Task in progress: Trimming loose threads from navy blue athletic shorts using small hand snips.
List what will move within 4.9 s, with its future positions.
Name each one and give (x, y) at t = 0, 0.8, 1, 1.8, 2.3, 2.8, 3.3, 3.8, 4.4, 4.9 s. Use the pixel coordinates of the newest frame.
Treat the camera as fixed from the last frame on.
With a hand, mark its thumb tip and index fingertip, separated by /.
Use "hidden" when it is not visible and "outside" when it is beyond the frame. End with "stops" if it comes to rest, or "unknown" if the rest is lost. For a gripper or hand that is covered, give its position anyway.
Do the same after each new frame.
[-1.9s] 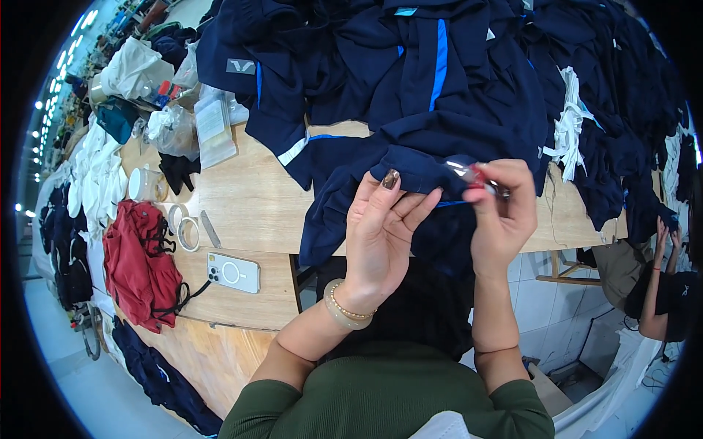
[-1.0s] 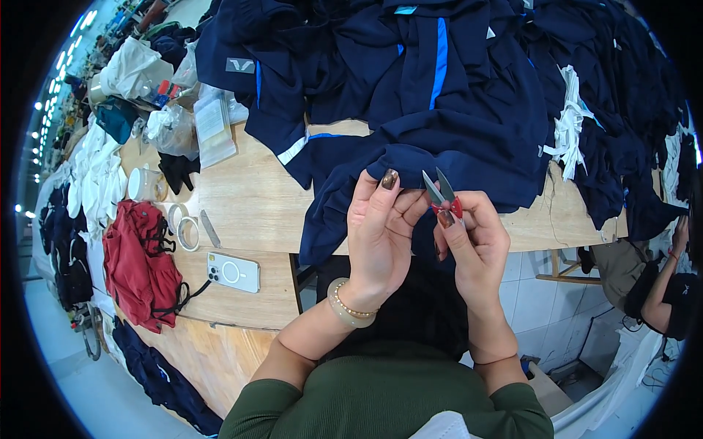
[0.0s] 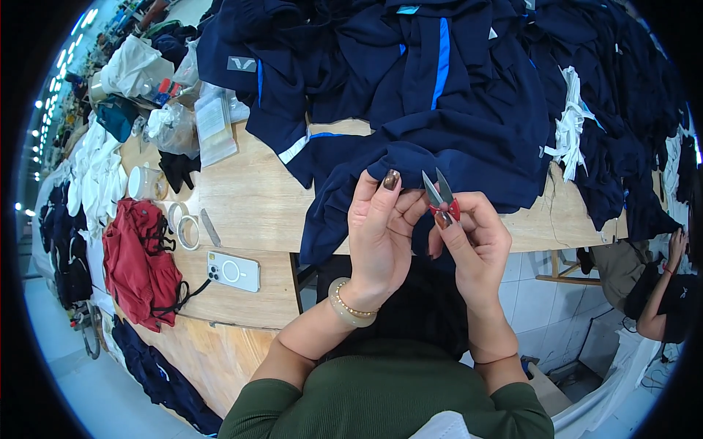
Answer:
red-handled thread snips: (444, 205) (443, 204) (456, 200) (462, 177) (473, 177) (461, 182) (469, 176) (495, 174) (483, 133) (507, 173)
navy shorts with blue trim: (401, 198) (400, 196) (400, 195) (404, 194) (403, 193) (404, 195) (405, 195) (416, 194) stops
left hand: (385, 180)/(396, 164) (387, 179)/(398, 166) (387, 178)/(396, 167) (391, 179)/(401, 167) (386, 179)/(398, 167) (390, 176)/(401, 168) (388, 178)/(398, 169) (412, 177)/(389, 148) (395, 166)/(413, 171) (410, 164)/(429, 176)
right hand: (441, 218)/(438, 209) (438, 215)/(440, 203) (446, 212)/(446, 199) (455, 185)/(462, 157) (458, 185)/(473, 157) (449, 191)/(462, 165) (448, 185)/(468, 156) (456, 158)/(456, 168) (465, 133)/(463, 131) (469, 155)/(473, 149)

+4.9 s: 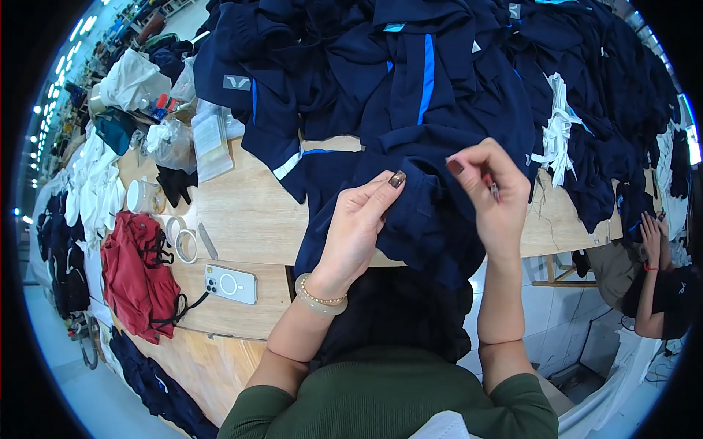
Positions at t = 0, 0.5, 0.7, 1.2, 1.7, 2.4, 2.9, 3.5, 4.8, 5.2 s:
red-handled thread snips: (490, 183) (463, 190) (458, 186) (454, 185) (458, 190) (463, 195) (462, 192) (460, 193) (451, 189) (534, 214)
left hand: (396, 179)/(415, 189) (389, 177)/(415, 178) (389, 180)/(416, 180) (391, 181)/(417, 181) (389, 181)/(418, 180) (390, 181)/(417, 181) (391, 181)/(417, 182) (391, 179)/(418, 183) (391, 179)/(418, 180) (341, 172)/(343, 155)
right hand: (453, 167)/(456, 162) (448, 199)/(469, 189) (443, 196)/(467, 186) (438, 196)/(465, 182) (443, 202)/(469, 187) (451, 211)/(471, 186) (452, 208)/(473, 185) (449, 209)/(471, 184) (450, 198)/(467, 183) (494, 221)/(526, 201)

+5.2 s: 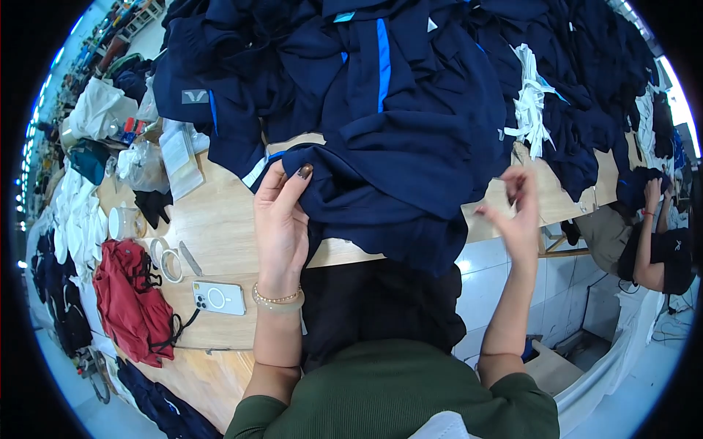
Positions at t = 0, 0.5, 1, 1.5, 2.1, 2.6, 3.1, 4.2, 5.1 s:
red-handled thread snips: (513, 191) (511, 181) (498, 178) (512, 171) (505, 167) (494, 157) (502, 158) (455, 167) (443, 166)
navy shorts with blue trim: (384, 198) (372, 199) (377, 198) (388, 197) (391, 184) (399, 193) (401, 195) (394, 202) (366, 197)
left hand: (304, 172)/(303, 155) (255, 169)/(262, 156) (253, 167)/(257, 159) (258, 157)/(269, 156) (288, 154)/(286, 139) (413, 168)/(428, 158) (408, 164)/(416, 162) (411, 162)/(419, 163) (270, 185)/(272, 178)
right hand: (471, 202)/(504, 178) (483, 178)/(494, 171) (480, 184)/(476, 175) (499, 170)/(489, 155) (502, 172)/(487, 127) (485, 158)/(469, 119) (496, 157)/(477, 121) (453, 181)/(461, 162) (428, 152)/(433, 140)

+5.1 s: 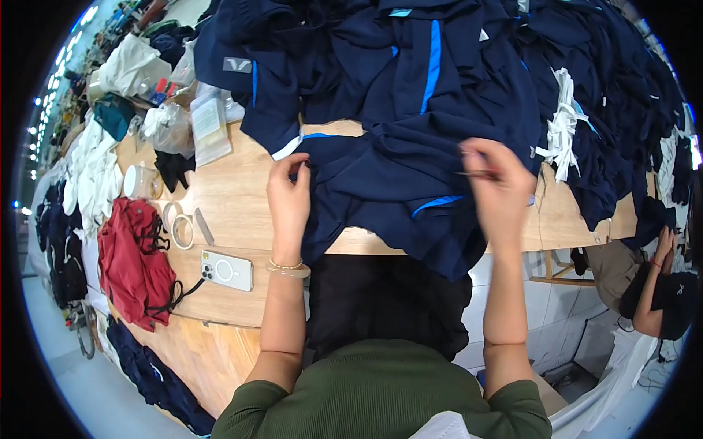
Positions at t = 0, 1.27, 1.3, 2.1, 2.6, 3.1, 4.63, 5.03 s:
red-handled thread snips: (479, 172) (545, 171) (547, 172) (430, 184) (540, 132) (545, 146) hidden hidden
navy shorts with blue trim: (395, 192) (428, 189) (429, 189) (381, 186) (387, 172) (420, 183) (486, 18) (448, 70)
left hand: (301, 165)/(304, 158) (315, 222)/(314, 223) (320, 222)/(320, 222) (226, 160)/(234, 158) (238, 168)/(250, 155) (256, 140)/(260, 123) unknown
right hand: (467, 157)/(473, 146) (527, 164)/(525, 160) (529, 164)/(526, 161) (427, 186)/(421, 181) (520, 131)/(518, 132) (531, 136)/(531, 138) unknown

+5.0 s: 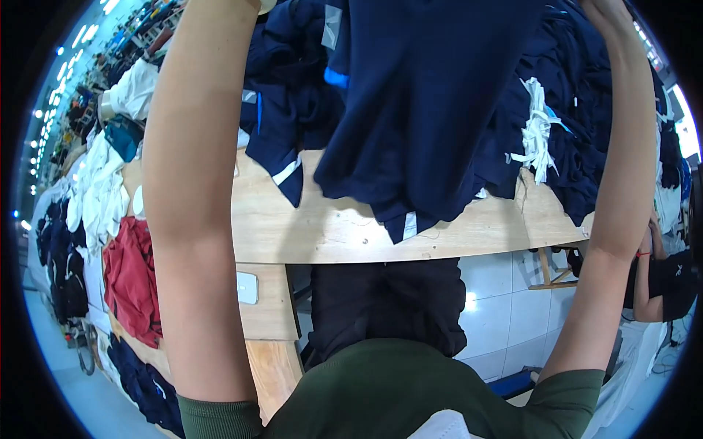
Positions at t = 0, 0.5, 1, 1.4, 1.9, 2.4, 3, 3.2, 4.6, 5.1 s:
red-handled thread snips: hidden hidden (580, 10) (579, 15) (575, 33) (560, 79) (610, 97) (615, 99) hidden hidden
navy shorts with blue trim: (423, 93) (436, 95) (436, 97) (432, 95) (434, 95) (445, 123) (626, 93) (610, 94) hidden hidden
navy shorts with blue trim: (432, 100) (432, 100) (432, 100) (432, 100) (432, 100) (432, 100) (432, 100) (432, 100) (417, 102) (418, 50)
left hand: outside outside (360, 118)/(371, 112) (362, 116)/(361, 112) (339, 121)/(336, 115) (324, 121)/(329, 83) (324, 169)/(333, 163) (350, 182)/(360, 175) (334, 147)/(333, 144) (430, 173)/(398, 110)

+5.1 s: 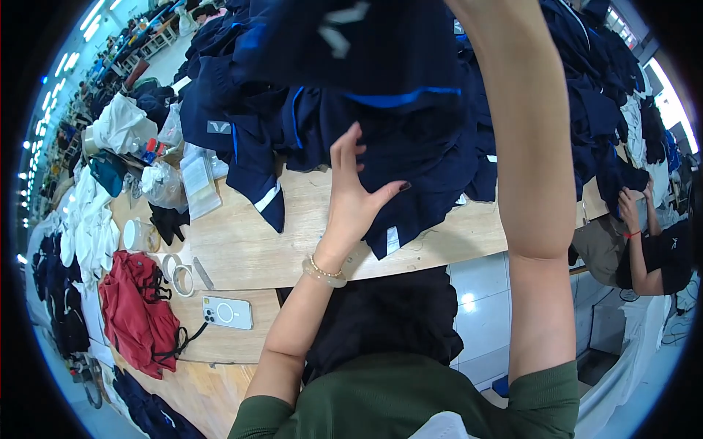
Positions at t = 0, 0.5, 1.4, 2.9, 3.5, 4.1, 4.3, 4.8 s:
red-handled thread snips: hidden hidden hidden hidden (430, 194) (433, 185) (436, 184) (455, 174)
navy shorts with blue trim: (373, 71) (376, 169) (392, 137) (386, 188) (383, 244) stops
white smartphone in clear case: (227, 313) (227, 313) (227, 313) (227, 313) (227, 313) (225, 313) (205, 308) (214, 282)
left hand: (403, 187)/(365, 130) (350, 187)/(357, 167) (363, 216)/(353, 215) (164, 118)/(178, 90) (353, 196)/(351, 178) (252, 320)/(219, 323) (233, 321)/(205, 321) (384, 207)/(389, 196)

